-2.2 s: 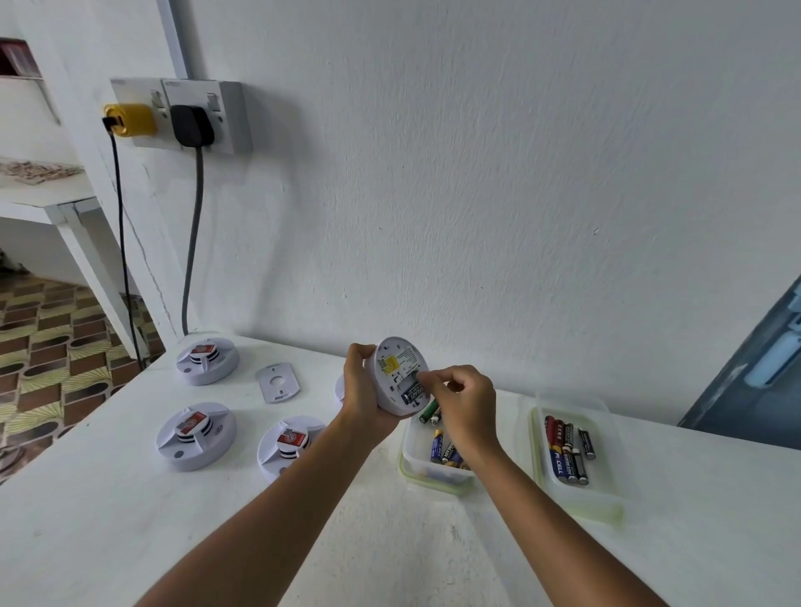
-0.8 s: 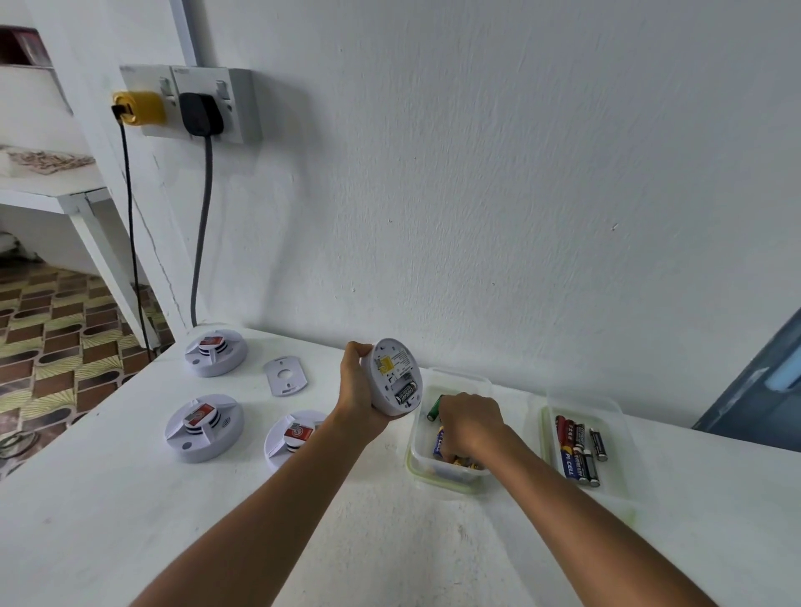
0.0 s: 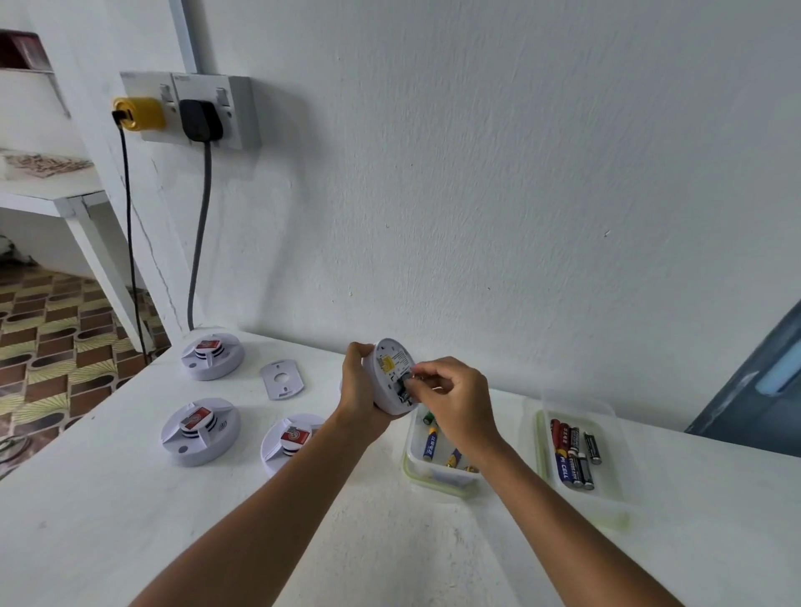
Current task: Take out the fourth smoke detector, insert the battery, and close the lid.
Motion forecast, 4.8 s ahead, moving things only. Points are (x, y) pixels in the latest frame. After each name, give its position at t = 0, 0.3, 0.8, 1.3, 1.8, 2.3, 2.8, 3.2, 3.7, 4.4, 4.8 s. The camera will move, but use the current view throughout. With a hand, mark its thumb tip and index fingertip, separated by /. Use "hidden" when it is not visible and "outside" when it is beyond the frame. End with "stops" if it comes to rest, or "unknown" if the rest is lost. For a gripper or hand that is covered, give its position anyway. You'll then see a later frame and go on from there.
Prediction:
white round smoke detector: (390, 377) (393, 373) (405, 369) (399, 373) (390, 375) (268, 378) (156, 374) (168, 372) (177, 377) (183, 388) (209, 371)
flat white detector lid: (282, 379) (282, 379) (282, 379) (282, 379) (282, 379) (275, 376) (270, 373) (238, 363) (198, 374) (193, 386) (220, 372)
black AA battery: (407, 380) (406, 379) (417, 374) (400, 384) (387, 387) (276, 382) (171, 376) (181, 377) hidden hidden hidden
black AA battery: (405, 394) (406, 395) (406, 396) (407, 397) (394, 400) (281, 394) (176, 386) (186, 386) hidden hidden hidden
left hand: (373, 350)/(403, 355) (374, 348)/(406, 351) (382, 341)/(422, 343) (378, 340)/(426, 352) (365, 341)/(414, 355) (244, 348)/(287, 352) (133, 348)/(174, 350) (147, 344)/(187, 346) (169, 345)/(206, 349) (182, 361)/(210, 357) (202, 351)/(198, 333)
right hand: (409, 382)/(410, 370) (397, 382)/(423, 353) (394, 384)/(410, 357) (407, 377)/(405, 341) (397, 381)/(396, 343) (314, 364)/(315, 357) (266, 394)/(274, 389) (225, 383)/(254, 337) (184, 397)/(193, 355) (173, 407)/(180, 369) (260, 335)/(222, 358)

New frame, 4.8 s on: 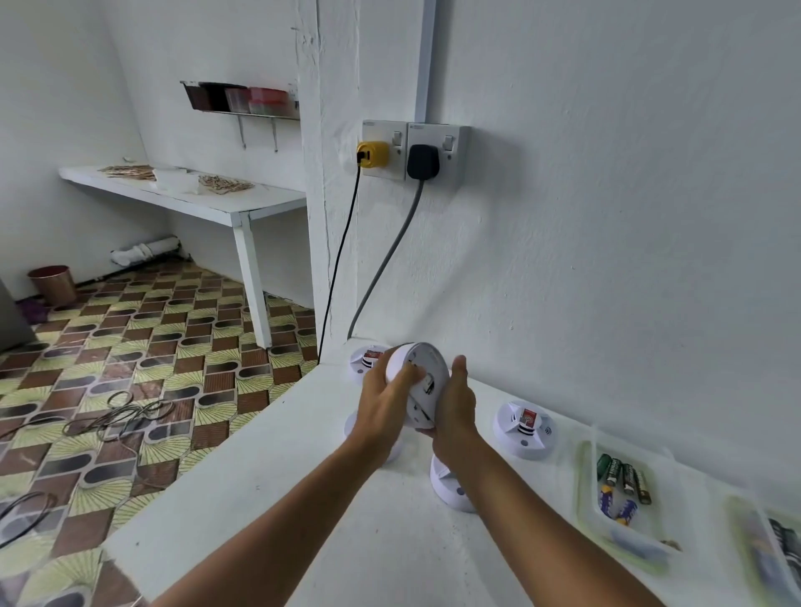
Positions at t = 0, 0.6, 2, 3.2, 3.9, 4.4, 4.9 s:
white round smoke detector: (416, 383) (404, 392) (402, 406) stops
flat white detector lid: (423, 386) (409, 390) (411, 404) stops
left hand: (423, 364)/(422, 348) (381, 354)/(411, 364) (385, 368)/(412, 382) (393, 372)/(420, 391) (394, 363)/(417, 379) (393, 365)/(419, 381) (408, 378)/(420, 379)
right hand: (454, 357)/(417, 372) (420, 356)/(427, 360) (392, 400)/(419, 395) (399, 410)/(422, 397) (403, 383)/(416, 396) (397, 391)/(412, 402) (397, 416)/(409, 393)

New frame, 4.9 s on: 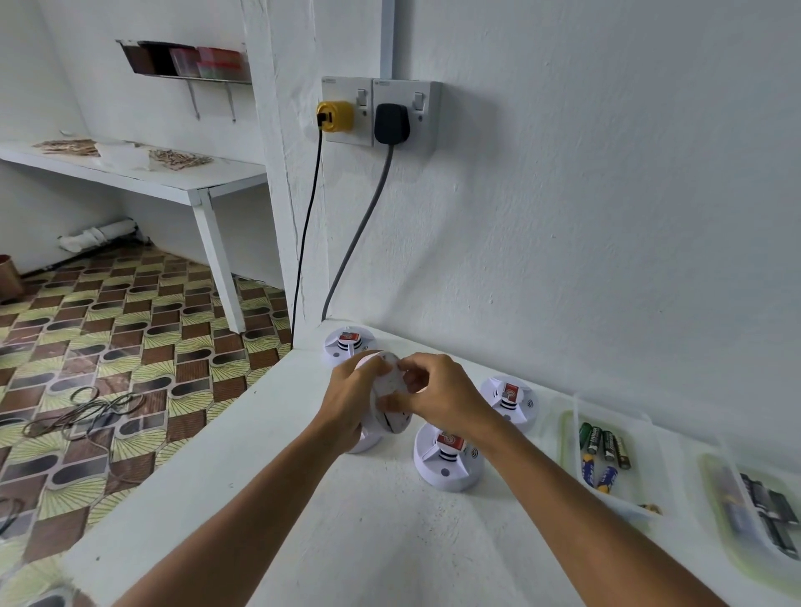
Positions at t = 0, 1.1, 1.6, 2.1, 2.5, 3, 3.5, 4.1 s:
white round smoke detector: (384, 392) (391, 392) (392, 391) (393, 401) (387, 392) (382, 366) (382, 370) (373, 367)
flat white detector lid: (390, 392) (398, 392) (402, 390) (402, 400) (395, 392) (383, 365) (384, 370) (375, 365)
left hand: (386, 361)/(399, 362) (372, 342)/(402, 360) (384, 337)/(416, 365) (391, 350)/(421, 380) (388, 357)/(408, 367) (365, 347)/(381, 328) (378, 346)/(385, 333) (344, 328)/(383, 333)
right hand: (376, 402)/(388, 376) (387, 381)/(407, 381) (383, 409)/(412, 374) (383, 417)/(414, 386) (380, 406)/(399, 373) (403, 388)/(392, 389) (413, 373)/(396, 379) (395, 387)/(394, 382)

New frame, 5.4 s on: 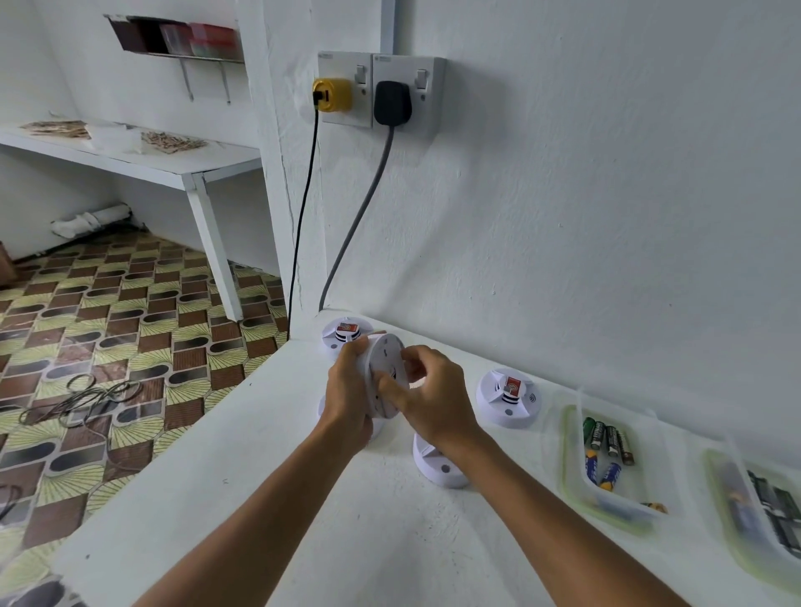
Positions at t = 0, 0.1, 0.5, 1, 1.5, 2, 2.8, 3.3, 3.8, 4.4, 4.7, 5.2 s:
white round smoke detector: (382, 374) (376, 370) (389, 376) (392, 453) (379, 508) (381, 509) (378, 511) stops
left hand: (363, 336)/(388, 339) (357, 335)/(390, 340) (382, 333)/(403, 342) (342, 405)/(356, 387) (352, 498)/(356, 470) (352, 498)/(354, 474) (344, 500)/(353, 476) (344, 505)/(353, 479) stops
right hand: (376, 369)/(389, 362) (408, 357)/(405, 351) (423, 349)/(403, 349) (427, 408)/(394, 410) (387, 553)/(384, 461) (386, 555)/(385, 465) (403, 508)/(383, 463) (389, 559)/(384, 468) (387, 560)/(383, 470) (379, 564)/(383, 469) stops

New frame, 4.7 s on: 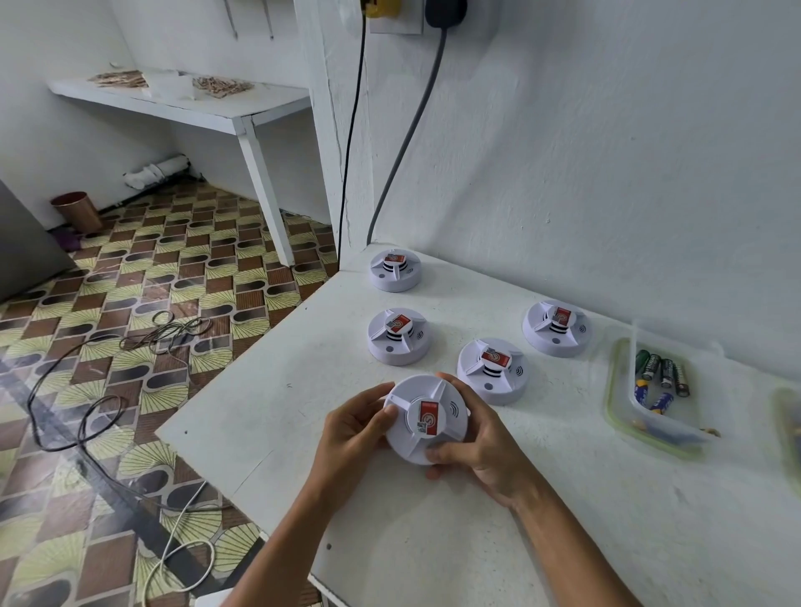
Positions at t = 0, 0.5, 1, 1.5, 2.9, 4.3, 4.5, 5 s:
right hand: (426, 455)/(428, 381) (425, 454)/(428, 382) (480, 379)/(426, 376) (475, 380)/(427, 376) (449, 401)/(427, 379) (441, 407)/(426, 380) stops

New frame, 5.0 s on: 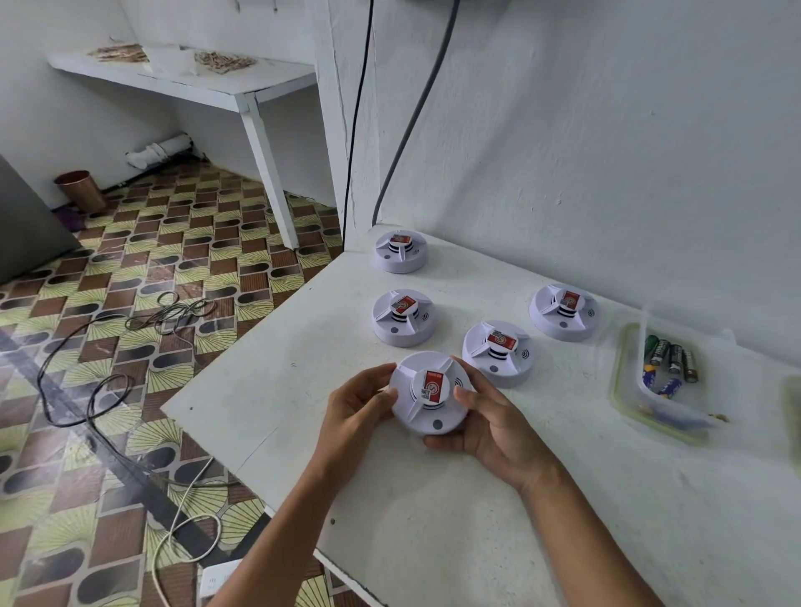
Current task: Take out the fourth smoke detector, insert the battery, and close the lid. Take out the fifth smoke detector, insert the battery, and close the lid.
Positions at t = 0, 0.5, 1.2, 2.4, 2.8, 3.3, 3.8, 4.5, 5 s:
white round smoke detector: (431, 392) (430, 391) (518, 311) (481, 274) stops
white round smoke detector: (563, 312) (563, 312) (563, 312) (550, 299) (591, 312) (583, 244) (565, 265) (504, 248) (777, 318)
flat white detector lid: hidden hidden hidden hidden hidden (609, 236) (584, 266) (549, 315) (614, 322)
left hand: (396, 389)/(396, 368) (400, 390)/(400, 369) (478, 305)/(491, 291) (486, 306)/(495, 262) (590, 343)/(599, 297) (594, 219)/(616, 219) (584, 241)/(603, 245) (501, 221)/(524, 231) (764, 286)/outside
right hand: (449, 387)/(433, 362) (449, 387)/(433, 362) (536, 323)/(523, 297) (545, 312)/(555, 288) (603, 288)/(613, 264) (571, 268)/(609, 244) (554, 297)/(588, 267) (561, 305)/(570, 290) (800, 349)/outside

